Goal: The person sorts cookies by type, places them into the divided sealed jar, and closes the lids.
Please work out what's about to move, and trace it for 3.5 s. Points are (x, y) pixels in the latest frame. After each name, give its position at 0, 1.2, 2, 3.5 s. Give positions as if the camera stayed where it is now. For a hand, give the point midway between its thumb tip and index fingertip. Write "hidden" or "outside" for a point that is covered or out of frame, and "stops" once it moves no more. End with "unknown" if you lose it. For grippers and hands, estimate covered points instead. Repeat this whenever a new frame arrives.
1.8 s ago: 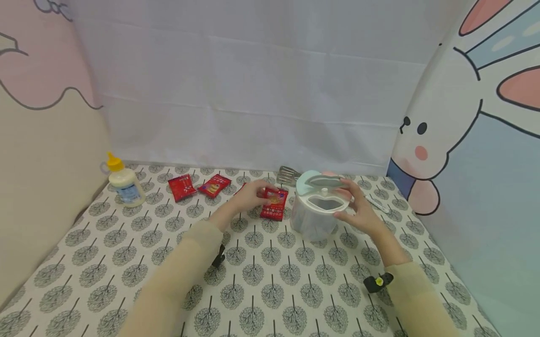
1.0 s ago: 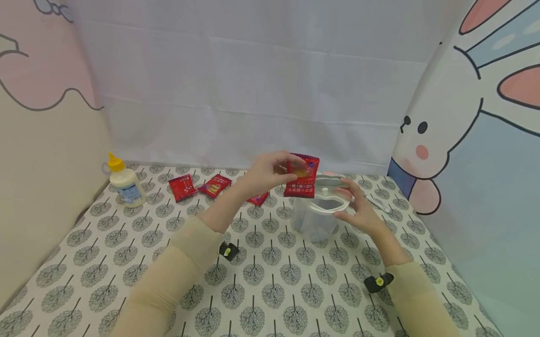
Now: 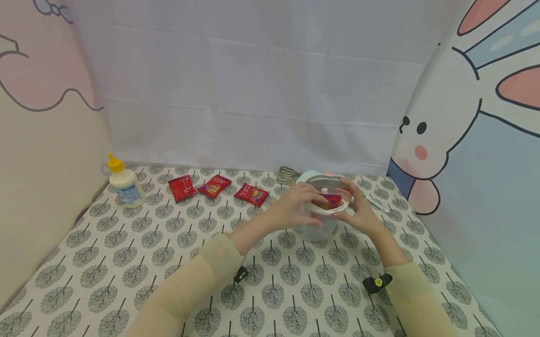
red cookie packet: (330, 202) (317, 224) stops
red cookie packet: (251, 195) (251, 195) (253, 195) (262, 162)
left hand: (323, 214) (263, 183) (254, 192) (265, 155)

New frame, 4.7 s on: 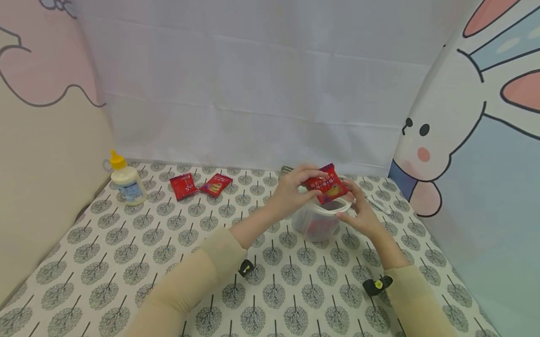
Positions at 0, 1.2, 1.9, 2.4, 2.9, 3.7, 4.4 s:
red cookie packet: (327, 184) (322, 221) stops
red cookie packet: (217, 184) (217, 184) (217, 184) (217, 184) (218, 183) (223, 190) (231, 184)
left hand: (322, 185) (322, 217) (263, 193) (227, 182) (220, 184) (223, 191) (234, 184)

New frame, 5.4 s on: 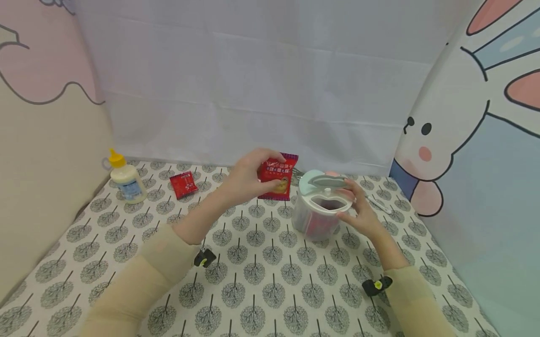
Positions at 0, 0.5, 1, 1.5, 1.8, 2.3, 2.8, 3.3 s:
red cookie packet: (277, 176) (317, 185) (333, 189) (329, 187) (327, 193) (328, 202) (331, 207) (326, 215)
left hand: (282, 173) (320, 180) (331, 185) (329, 185) (326, 194) (324, 210) (321, 217) (281, 191)

